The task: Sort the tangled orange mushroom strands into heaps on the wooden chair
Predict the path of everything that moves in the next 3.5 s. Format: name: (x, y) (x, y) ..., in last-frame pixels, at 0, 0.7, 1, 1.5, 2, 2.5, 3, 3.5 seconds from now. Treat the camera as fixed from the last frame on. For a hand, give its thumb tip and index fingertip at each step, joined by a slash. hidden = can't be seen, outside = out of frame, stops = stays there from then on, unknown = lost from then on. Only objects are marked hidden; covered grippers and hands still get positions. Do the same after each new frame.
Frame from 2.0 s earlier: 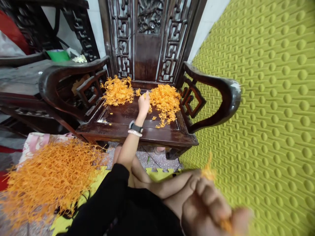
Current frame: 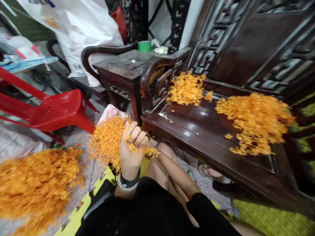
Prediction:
small orange mushroom sprig: (139, 147) (141, 132) (156, 133) (204, 167) (276, 212) outside (302, 199) outside
left hand: (127, 125)/(128, 133) (130, 118)/(133, 125) (153, 117)/(154, 127) (201, 128)/(209, 140) unknown

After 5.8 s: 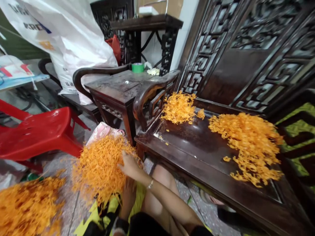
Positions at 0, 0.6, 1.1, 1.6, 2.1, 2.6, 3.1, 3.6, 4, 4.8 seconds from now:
large branching orange mushroom strand: hidden (184, 103) (194, 69) outside (243, 199) outside outside outside outside outside
right hand: (116, 166)/(119, 160) (183, 103)/(185, 101) (223, 44)/(213, 59) outside (261, 176)/(258, 172) outside outside outside/(303, 224) outside (269, 161)/(278, 176)

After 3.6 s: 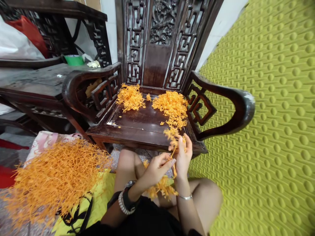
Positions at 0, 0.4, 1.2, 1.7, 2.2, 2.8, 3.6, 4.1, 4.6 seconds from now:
large branching orange mushroom strand: (167, 167) (170, 177) (155, 170) (154, 150) (168, 143) (174, 147) (182, 156) (186, 153) (185, 183)
left hand: (174, 159)/(172, 165) (171, 173)/(170, 182) (153, 159)/(160, 165) (157, 153)/(159, 158) (174, 145)/(166, 130) (172, 124)/(172, 134) (176, 116)/(179, 115) (186, 123)/(189, 125) (166, 106)/(164, 118)
right hand: (180, 137)/(182, 134) (201, 139)/(189, 156) (176, 112)/(181, 119) (179, 128)/(168, 131) (177, 144)/(169, 150) (176, 156)/(168, 156) (200, 154)/(189, 156) (203, 153)/(193, 154) (197, 177)/(192, 192)

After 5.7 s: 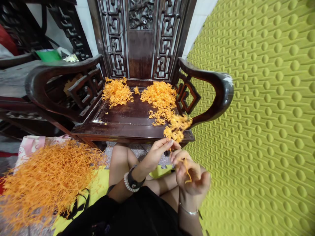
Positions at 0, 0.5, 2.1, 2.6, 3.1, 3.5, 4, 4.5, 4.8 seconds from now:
large branching orange mushroom strand: (178, 139) (147, 147) (166, 161) (154, 143) (138, 149) (161, 181) (172, 170) (179, 148) (169, 163)
left hand: (174, 140)/(179, 146) (144, 130)/(145, 143) (121, 191)/(123, 194) (152, 142)/(155, 144) (121, 131)/(127, 147) (119, 109)/(122, 127) (168, 113)/(168, 105) (188, 132)/(181, 118) (170, 112)/(165, 125)
right hand: (204, 166)/(179, 171) (152, 158)/(155, 150) (172, 146)/(168, 148) (155, 147)/(159, 138) (137, 162)/(145, 175) (173, 187)/(177, 205) (192, 160)/(181, 162) (170, 153)/(168, 162) (167, 153)/(171, 168)

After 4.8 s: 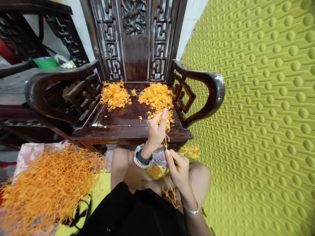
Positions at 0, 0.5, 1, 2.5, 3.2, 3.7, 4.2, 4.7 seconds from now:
large branching orange mushroom strand: (168, 161) (176, 176) (178, 168) (189, 145) (143, 139) (129, 137) (119, 144) (164, 150)
left hand: (166, 112)/(163, 124) (166, 83)/(159, 94) (181, 102)/(183, 101) (184, 143)/(183, 136) (142, 132)/(149, 136) (126, 129)/(134, 135) (105, 140)/(120, 136) (153, 147)/(156, 154)
right hand: (167, 152)/(171, 165) (203, 161)/(201, 180) (193, 148)/(194, 165) (166, 165)/(173, 171) (172, 150)/(192, 132) (192, 190)/(172, 170) (148, 166)/(148, 161) (185, 165)/(163, 150)

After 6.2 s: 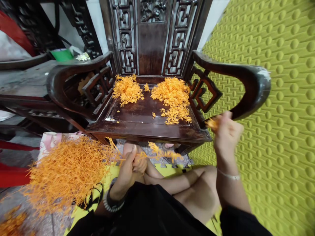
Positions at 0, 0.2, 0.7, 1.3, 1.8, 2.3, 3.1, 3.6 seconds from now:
large branching orange mushroom strand: (148, 153) (151, 142) (155, 137) (152, 151) (167, 176) (131, 159) (160, 160) (149, 167)
small orange mushroom tuft: hidden hidden hidden hidden hidden (213, 130) (184, 151) (220, 141)
left hand: (136, 147)/(131, 169) (140, 140)/(142, 159) (148, 138)/(149, 144) (148, 144)/(152, 156) (162, 169)/(150, 189) (140, 154)/(139, 173) (177, 161)/(166, 173) (158, 162)/(153, 178)
right hand: (216, 112)/(206, 123) (183, 104)/(189, 109) (192, 106)/(184, 104) (181, 120)/(176, 142) unknown

